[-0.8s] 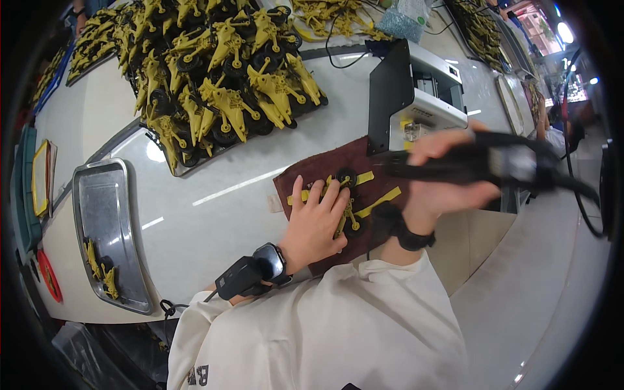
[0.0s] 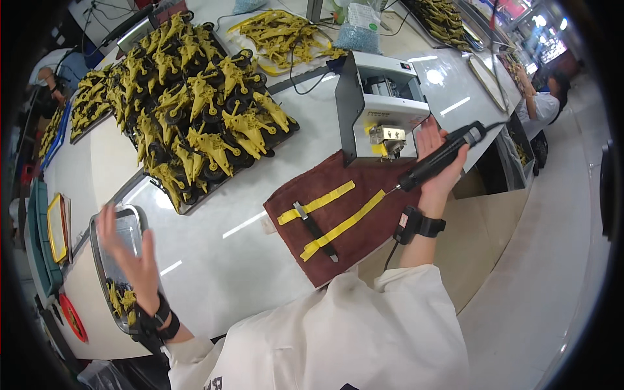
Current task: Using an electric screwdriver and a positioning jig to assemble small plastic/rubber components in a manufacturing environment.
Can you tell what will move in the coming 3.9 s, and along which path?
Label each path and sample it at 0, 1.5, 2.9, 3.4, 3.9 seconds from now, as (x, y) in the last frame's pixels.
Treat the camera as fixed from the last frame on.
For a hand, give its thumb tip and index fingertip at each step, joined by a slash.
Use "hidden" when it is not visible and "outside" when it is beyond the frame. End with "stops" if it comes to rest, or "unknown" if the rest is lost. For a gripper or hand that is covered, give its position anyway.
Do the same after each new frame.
black electric screwdriver: (441, 157) (424, 150) (429, 101) (408, 180) (393, 169)
white and black screw feeder machine: (382, 105) (377, 96) (366, 101) stops
left hand: (136, 231)/(106, 211) (352, 110)/(332, 97) (331, 246)/(336, 211) (331, 242)/(334, 211) (332, 246)/(334, 219)
right hand: (469, 144)/(442, 132) (453, 133)/(426, 123) (398, 90)/(417, 71) (371, 172)/(398, 132) (357, 170)/(374, 135)

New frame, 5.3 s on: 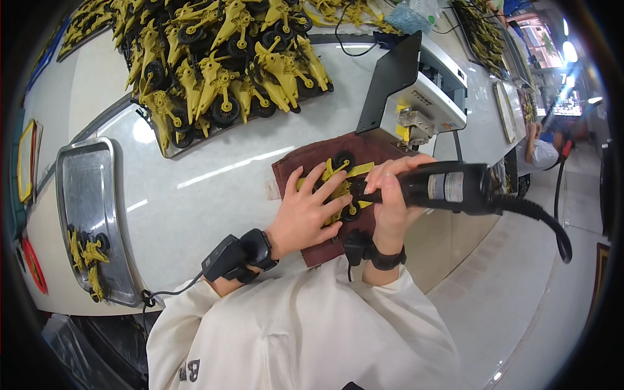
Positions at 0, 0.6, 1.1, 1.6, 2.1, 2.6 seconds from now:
black electric screwdriver: (432, 186) (477, 164) (428, 175) (510, 174) (451, 179) (436, 145)
right hand: (385, 174)/(410, 153) (453, 144)/(474, 125) (374, 164)/(404, 138) (508, 146)/(529, 137) (424, 158)/(449, 132) (396, 132)/(420, 116)

